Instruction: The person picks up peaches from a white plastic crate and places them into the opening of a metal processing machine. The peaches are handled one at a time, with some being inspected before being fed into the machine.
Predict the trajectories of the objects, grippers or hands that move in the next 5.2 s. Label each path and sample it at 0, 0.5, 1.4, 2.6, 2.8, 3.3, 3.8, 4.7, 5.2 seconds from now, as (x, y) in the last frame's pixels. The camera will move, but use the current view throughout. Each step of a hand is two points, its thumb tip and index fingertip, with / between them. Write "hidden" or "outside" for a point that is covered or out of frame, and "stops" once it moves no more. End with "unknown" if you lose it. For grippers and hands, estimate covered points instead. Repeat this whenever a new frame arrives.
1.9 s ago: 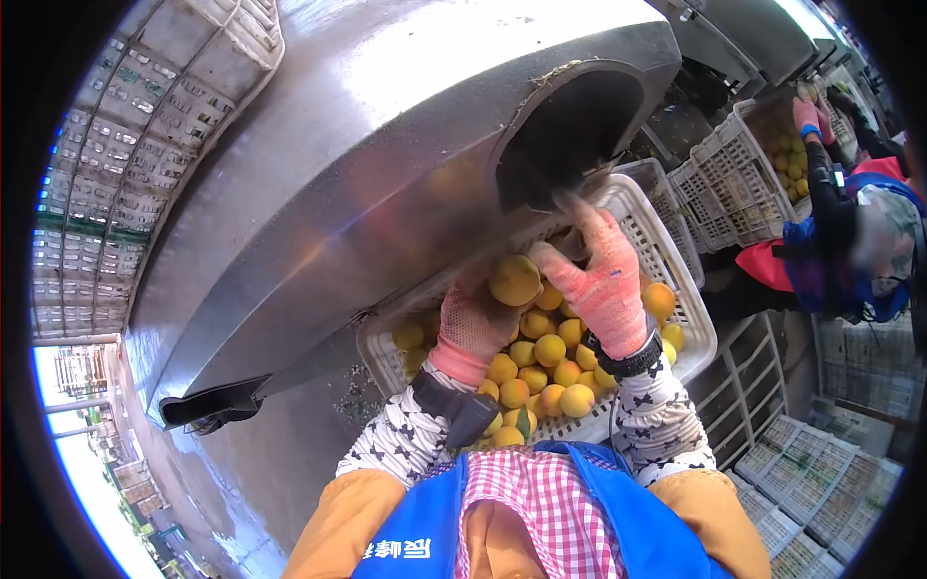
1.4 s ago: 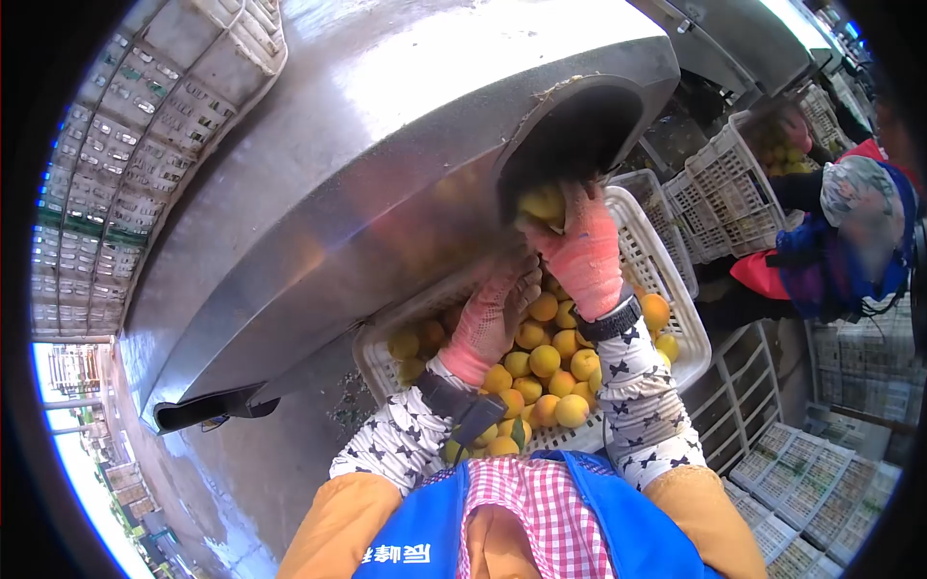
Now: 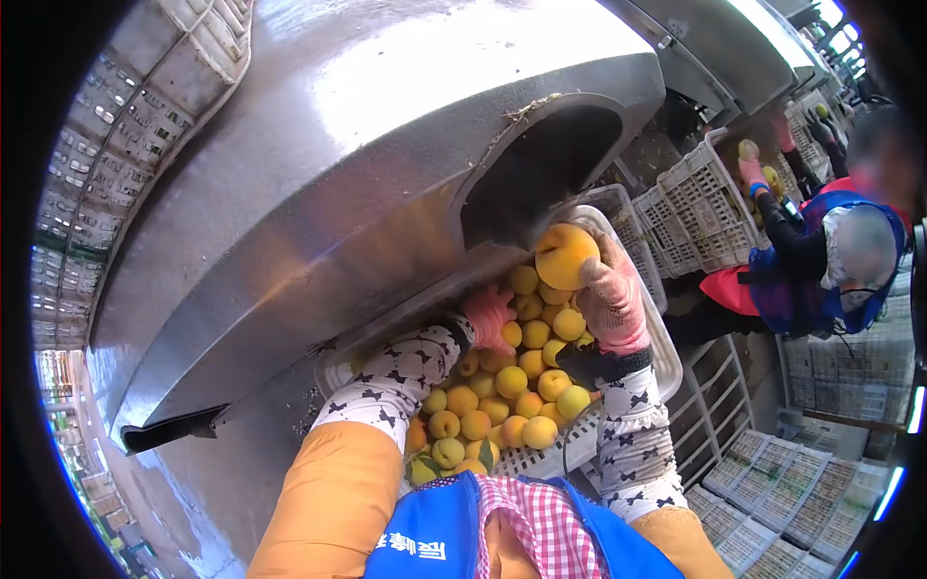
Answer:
yellow peach: (566, 255) (517, 224) hidden hidden hidden hidden hidden hidden hidden
yellow peach: hidden hidden (553, 300) (522, 218) (507, 160) hidden hidden hidden hidden
yellow peach: hidden hidden hidden (462, 297) (474, 286) (518, 207) hidden hidden hidden
yellow peach: hidden hidden hidden (466, 353) (475, 347) (506, 323) (501, 296) hidden hidden
left hand: (507, 354)/(510, 317) (509, 348)/(530, 304) (463, 448)/(470, 413) (440, 297)/(473, 292) (443, 291)/(484, 289) (521, 303)/(512, 248) (508, 299)/(508, 258) (506, 348)/(504, 308) (484, 368)/(492, 334)
right hand: (589, 258)/(566, 224) (505, 217)/(536, 176) (581, 283)/(552, 274) (492, 223)/(538, 173) (497, 218)/(537, 159) (495, 214)/(517, 168) (504, 339)/(521, 258) (544, 272)/(555, 241) (571, 338)/(565, 311)

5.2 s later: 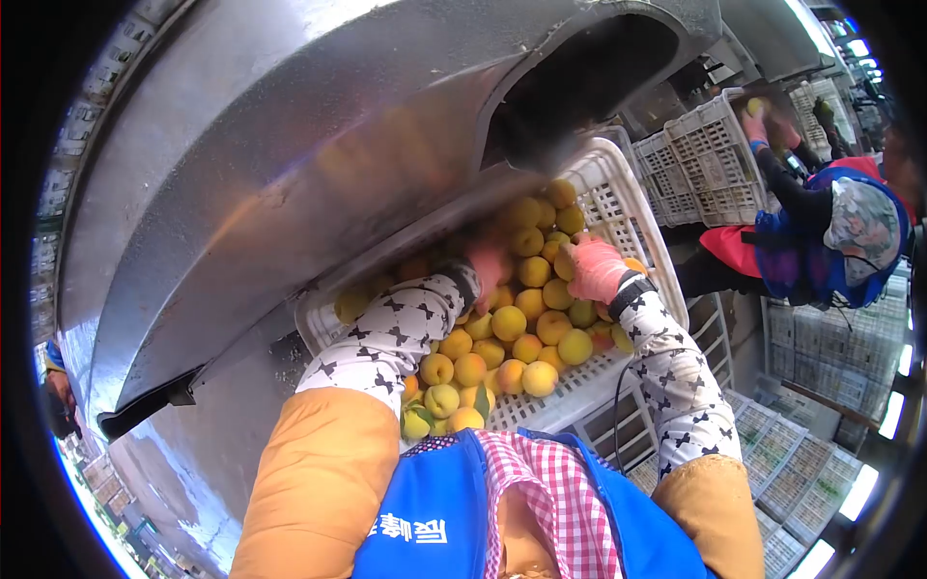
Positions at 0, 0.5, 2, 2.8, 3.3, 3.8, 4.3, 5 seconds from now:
yellow peach: hidden (501, 244) (555, 141) hidden hidden hidden hidden hidden
yellow peach: hidden (528, 281) (527, 255) (553, 228) (550, 150) hidden hidden hidden
yellow peach: hidden hidden hidden hidden hidden hidden (527, 261) (495, 276)
left hand: (478, 308)/(488, 270) (450, 237)/(524, 235) (520, 234)/(528, 193) (519, 234)/(535, 192) (494, 254)/(500, 230) (461, 327)/(467, 289) (444, 223)/(511, 222) (447, 222)/(495, 216)
right hand: (576, 278)/(569, 249) (611, 266)/(569, 216) (519, 163)/(560, 102) (537, 263)/(585, 187) (521, 168)/(571, 107) (530, 221)/(548, 197) (584, 237)/(572, 198) (510, 118)/(536, 79)

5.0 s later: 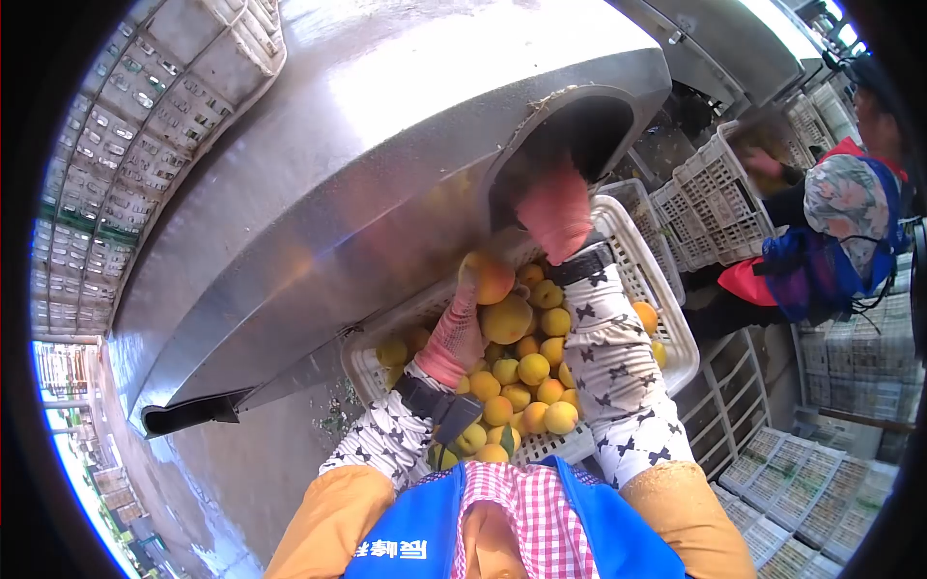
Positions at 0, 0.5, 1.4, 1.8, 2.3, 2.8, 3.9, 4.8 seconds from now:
red-blushed peach: (488, 276) (550, 261) hidden hidden hidden hidden hidden hidden
yellow peach: (505, 318) (520, 311) (545, 209) hidden hidden hidden hidden hidden
yellow peach: hidden hidden hidden hidden (575, 320) (538, 208) hidden hidden
yellow-green peach: hidden hidden hidden hidden hidden hidden (593, 264) (518, 180)
yellow-green peach: hidden hidden hidden hidden (537, 371) (535, 400) stops
left hand: (464, 275)/(506, 270) (544, 291)/(540, 240) (501, 267)/(526, 259) (509, 415)/(507, 369) (539, 390)/(532, 367) (535, 423)/(534, 379) (529, 420)/(537, 390) (527, 415)/(540, 396)
right hand: (516, 188)/(534, 152) (561, 283)/(559, 226) (522, 235)/(555, 183) (554, 275)/(563, 243) (576, 342)/(571, 291) (521, 220)/(551, 172) (615, 272)/(582, 235) (513, 193)/(532, 161)

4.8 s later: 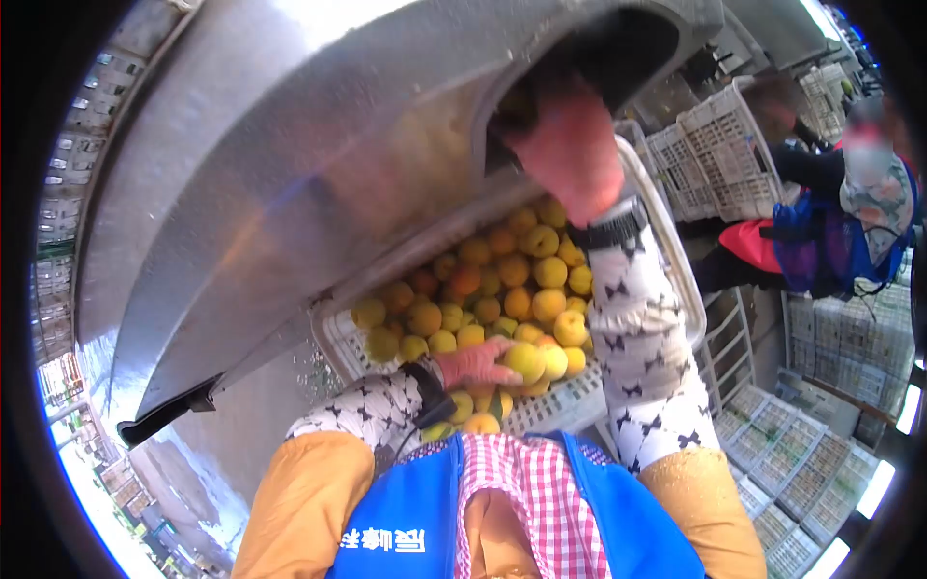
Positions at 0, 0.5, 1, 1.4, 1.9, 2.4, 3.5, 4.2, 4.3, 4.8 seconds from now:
yellow-green peach: (523, 362) (522, 315) (550, 152) hidden hidden hidden hidden hidden hidden hidden
yellow peach: hidden (515, 350) (521, 245) (501, 223) (561, 225) (542, 138) hidden hidden hidden hidden
orange-yellow peach: hidden (479, 375) (511, 315) (506, 311) (522, 316) (507, 291) (550, 252) hidden hidden hidden
left hand: (521, 382)/(534, 357) (510, 307)/(545, 318) (487, 224)/(519, 217) (458, 206)/(518, 198) (534, 231)/(545, 190) (517, 250)/(512, 213) (528, 211)/(568, 209) (523, 320)/(523, 282) (535, 324)/(533, 284) (547, 323)/(542, 290)
right hand: (510, 128)/(535, 90) (525, 336)/(515, 281) (536, 178)/(574, 104) (532, 237)/(565, 143) (552, 259)/(594, 173) (528, 158)/(576, 91) (546, 295)/(570, 204) (566, 153)/(582, 124) (571, 241)/(573, 222) (582, 341)/(570, 319)

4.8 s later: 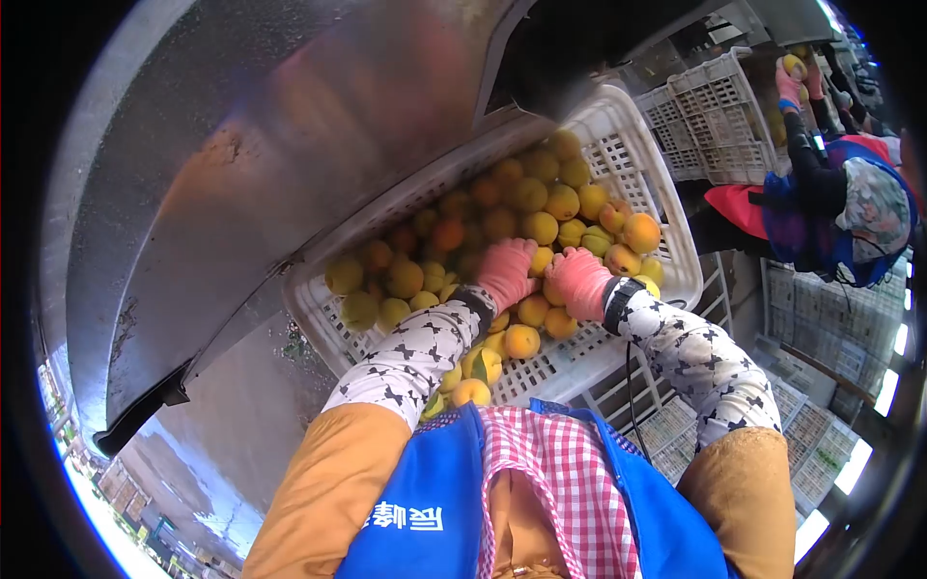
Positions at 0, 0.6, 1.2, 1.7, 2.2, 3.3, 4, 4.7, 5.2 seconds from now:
orange-yellow peach: hidden (530, 192) (472, 182) (525, 188) (551, 68) hidden hidden hidden hidden
yellow peach: hidden hidden hidden hidden hidden hidden hidden (565, 210) (581, 104)
red-blushed peach: hidden hidden hidden hidden hidden hidden (455, 249) (481, 219) (502, 162)
orange-yellow peach: hidden hidden hidden hidden hidden hidden (463, 299) (509, 275) (521, 226)
left hand: (536, 281)/(530, 246) (506, 235)/(543, 178) (462, 232)/(461, 158) (456, 168)/(520, 137) (491, 208)/(485, 198) (486, 302)/(497, 268) (425, 227)/(476, 251) (406, 193)/(514, 181) (433, 141)/(515, 131)
right hand: (575, 300)/(561, 277) (552, 242)/(612, 165) (500, 74)/(545, 11) (541, 257)/(580, 147) (526, 89)/(592, 33) (530, 96)/(595, 33) (560, 198)/(563, 181) (564, 254)/(588, 175) (562, 129)/(607, 63)

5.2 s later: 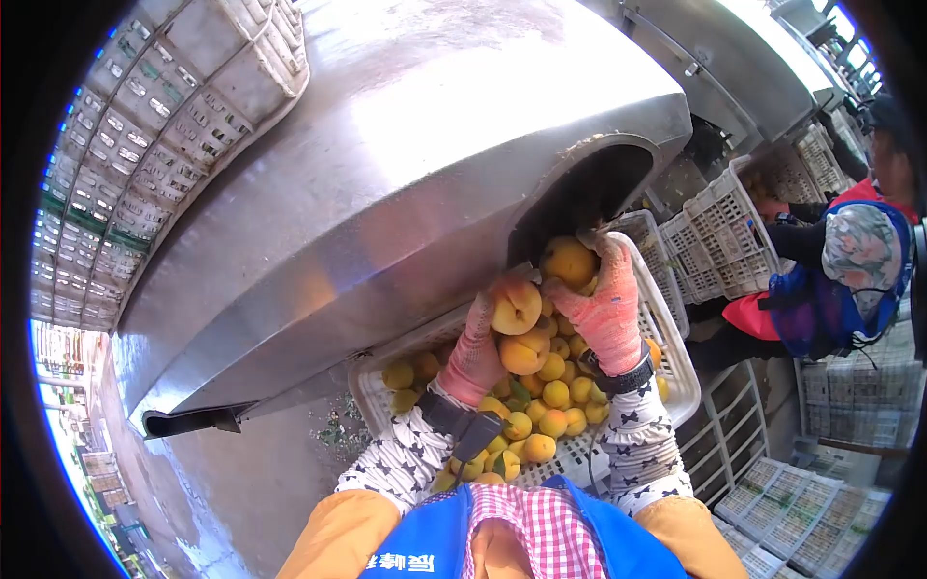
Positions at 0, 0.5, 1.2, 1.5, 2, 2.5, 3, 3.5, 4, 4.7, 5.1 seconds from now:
orange-yellow peach: (524, 349) (513, 360) (527, 336) (543, 314) hidden hidden hidden hidden hidden hidden hidden
red-blushed peach: hidden hidden hidden hidden hidden hidden hidden hidden (595, 339) (564, 373) (553, 249)
yellow peach: hidden hidden hidden hidden hidden hidden (549, 370) (545, 374) (541, 333) (505, 301) (470, 324)
spotted yellow peach: hidden hidden hidden hidden hidden hidden hidden hidden (548, 351) (547, 316) (515, 332)
left hand: (469, 291)/(527, 283) (466, 286)/(519, 287) (502, 305)/(518, 290) (550, 319)/(547, 291) (551, 372)/(546, 343) (551, 386)/(551, 354) (554, 387)/(545, 354) (555, 387)/(546, 359) (545, 337)/(562, 343) (499, 303)/(520, 280) (453, 331)/(489, 297)
right hand: (556, 281)/(588, 229) (517, 236)/(558, 195) (531, 350)/(554, 278) (533, 336)/(560, 266) (595, 306)/(601, 285) (585, 377)/(586, 362) (587, 307)/(604, 244) (596, 327)/(603, 299) (609, 340)/(593, 319) (564, 408)/(572, 331) (541, 258)/(577, 208)

